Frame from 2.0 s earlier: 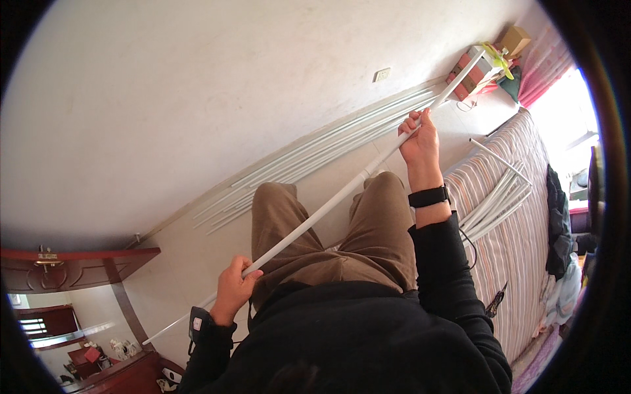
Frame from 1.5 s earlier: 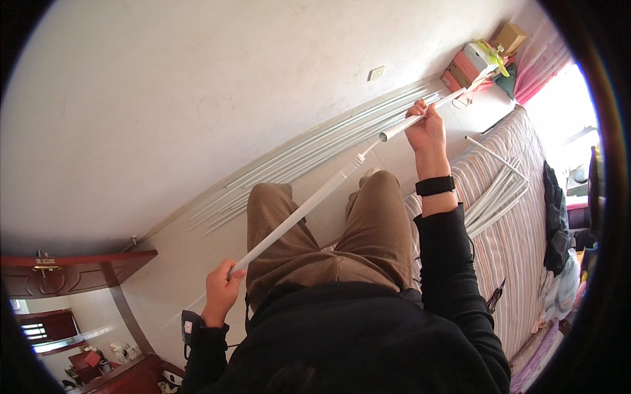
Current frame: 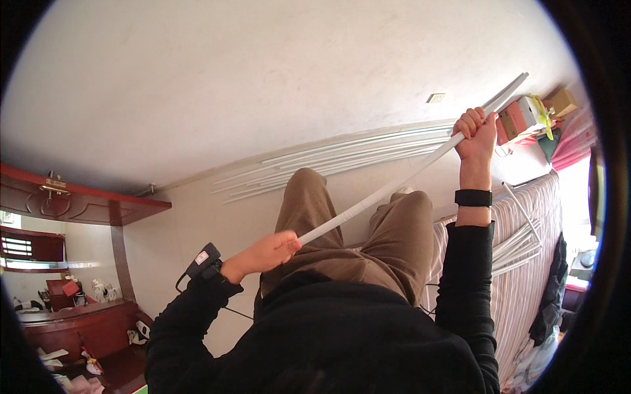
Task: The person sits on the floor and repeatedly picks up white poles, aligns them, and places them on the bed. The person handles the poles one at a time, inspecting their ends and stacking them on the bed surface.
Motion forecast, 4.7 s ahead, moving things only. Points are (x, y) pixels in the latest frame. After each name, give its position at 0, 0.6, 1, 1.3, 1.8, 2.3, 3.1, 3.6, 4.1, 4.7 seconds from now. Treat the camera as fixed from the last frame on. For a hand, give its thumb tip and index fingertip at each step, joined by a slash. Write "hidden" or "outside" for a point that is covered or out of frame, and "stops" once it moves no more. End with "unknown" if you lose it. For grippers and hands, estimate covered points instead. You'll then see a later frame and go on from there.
white folding pole: (394, 185) (378, 173) (383, 174) (379, 170) (382, 172) (379, 171) (379, 170) (377, 165) (408, 94) (334, 81)
left hand: (300, 242)/(289, 246) (278, 216)/(273, 213) (284, 208)/(277, 205) (286, 209)/(278, 204) (286, 204)/(278, 199) (286, 205)/(279, 197) (286, 207)/(278, 204) (285, 206)/(268, 206) (281, 168)/(280, 168) (324, 46)/(321, 37)
right hand: (497, 114)/(482, 118) (490, 127)/(479, 121) (500, 132)/(490, 129) (502, 130)/(492, 127) (509, 127)/(497, 122) (508, 124)/(497, 122) (507, 123)/(497, 121) (509, 121)/(500, 118) (498, 118)/(488, 112) (395, 120)/(382, 131)

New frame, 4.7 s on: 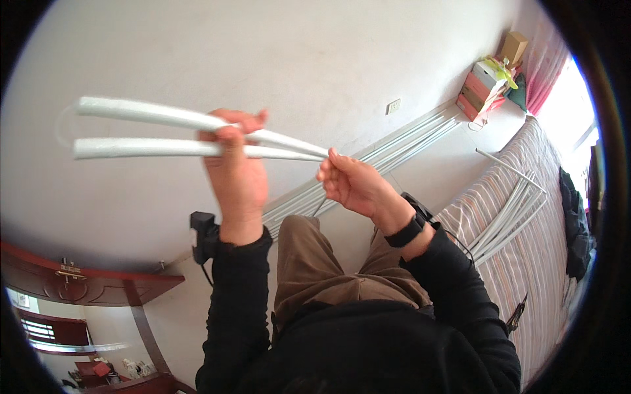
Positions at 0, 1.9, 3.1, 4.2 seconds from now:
white folding pole: (266, 144) (440, 149) (485, 218) (490, 220)
left hand: (230, 136)/(237, 121) (398, 221)/(388, 179) (381, 213)/(381, 208) (369, 211)/(369, 208)
right hand: (338, 151)/(330, 164) (438, 133)/(436, 128) (471, 229)/(489, 220) (485, 231)/(498, 222)

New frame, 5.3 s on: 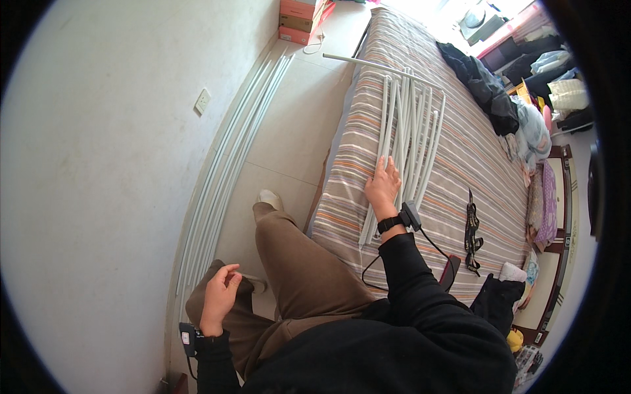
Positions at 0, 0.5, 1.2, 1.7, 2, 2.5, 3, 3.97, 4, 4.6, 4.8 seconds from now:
white folding pole: hidden hidden hidden (217, 218) (217, 218) (208, 214) (225, 222) (249, 314) (252, 311) (248, 339) (241, 332)
left hand: (240, 275)/(237, 267) (238, 275)/(235, 267) (213, 256)/(208, 256) (225, 245)/(215, 237) (220, 246)/(214, 243) (205, 238)/(200, 247) (204, 357)/(200, 368) (234, 385)/outside (237, 385)/(232, 393) (244, 385)/(242, 384) (231, 385)/(234, 383)
right hand: (372, 179)/(384, 157) (372, 177)/(385, 153) (238, 221)/(232, 212) (238, 224)/(235, 222) (235, 224)/(233, 220) (234, 232)/(232, 228) (247, 195)/(246, 197) (306, 164)/(286, 196) (306, 165)/(285, 199) (291, 125)/(277, 154) (289, 122)/(272, 146)

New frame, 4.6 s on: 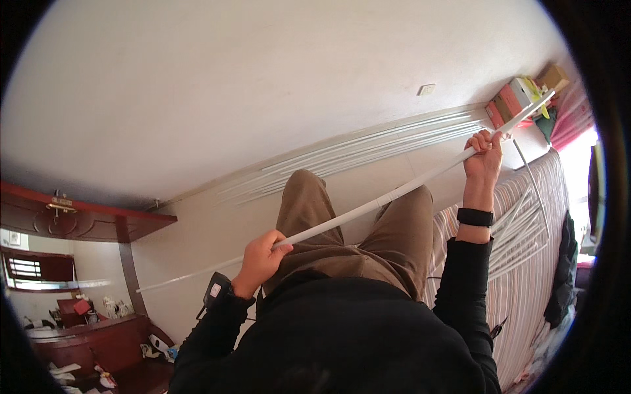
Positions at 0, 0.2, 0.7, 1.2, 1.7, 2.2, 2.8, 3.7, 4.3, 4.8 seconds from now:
white folding pole: (350, 216) (351, 207) (372, 197) (383, 202) (384, 201) (391, 195) (359, 61) (487, 145) (499, 177) (413, 182)
left hand: (289, 244)/(283, 244) (281, 233)/(279, 237) (288, 225)/(276, 227) (302, 233)/(290, 234) (305, 226)/(293, 225) (284, 218)/(281, 223) (299, 172)/(307, 156) (355, 194)/(355, 170) (337, 187)/(328, 164) (303, 179)/(290, 171)
right hand: (501, 131)/(489, 135) (497, 132)/(487, 131) (503, 139)/(494, 135) (519, 140)/(516, 139) (518, 146)/(513, 146) (519, 156)/(519, 162) (460, 105)/(450, 87) (518, 144)/(499, 145) (588, 191)/(578, 190) (558, 173)/(553, 168)

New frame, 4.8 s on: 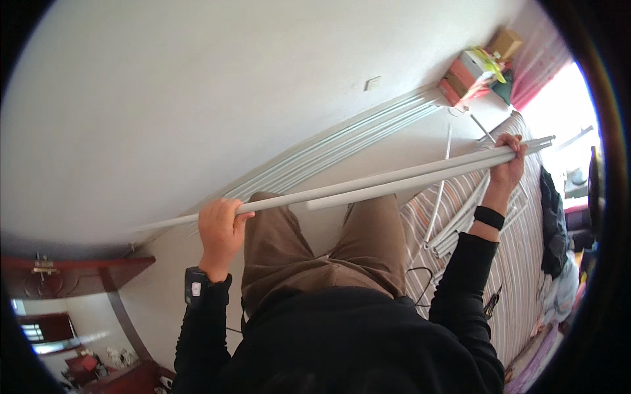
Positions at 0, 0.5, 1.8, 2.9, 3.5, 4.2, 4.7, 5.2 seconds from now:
white folding pole: (370, 187) (363, 199) (373, 225) (311, 211) (328, 192) (347, 190) (363, 189) (377, 194)
left hand: (256, 211)/(242, 205) (280, 234)/(255, 240) (271, 275)/(253, 282) (249, 246)/(240, 247) (238, 253)/(226, 249) (238, 248)/(225, 243) (253, 263)/(244, 238) (275, 218)/(269, 200)
right hand: (524, 142)/(517, 139) (486, 133)/(472, 150) (500, 131)/(488, 150) unknown

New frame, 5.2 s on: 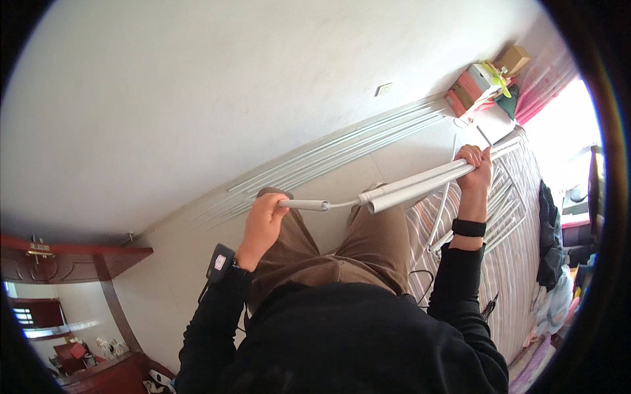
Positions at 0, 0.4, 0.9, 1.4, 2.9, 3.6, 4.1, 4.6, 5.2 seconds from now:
white folding pole: (389, 194) (403, 118) (345, 118) (369, 119) (471, 239) (474, 228) hidden hidden hidden
left hand: (288, 212)/(283, 193) (311, 172)/(311, 162) (386, 132)/(378, 121) outside (427, 242)/(436, 224) (439, 229)/(444, 210) (321, 178)/(319, 178) (308, 191)/(305, 182) (301, 193)/(300, 188)
right hand: (489, 144)/(482, 157) (423, 124)/(418, 122) (356, 116)/(333, 138) (384, 205)/(387, 181) (462, 241)/(476, 241) (467, 234)/(484, 232) (394, 195)/(395, 185) (390, 200)/(390, 194) (389, 200)/(388, 193)

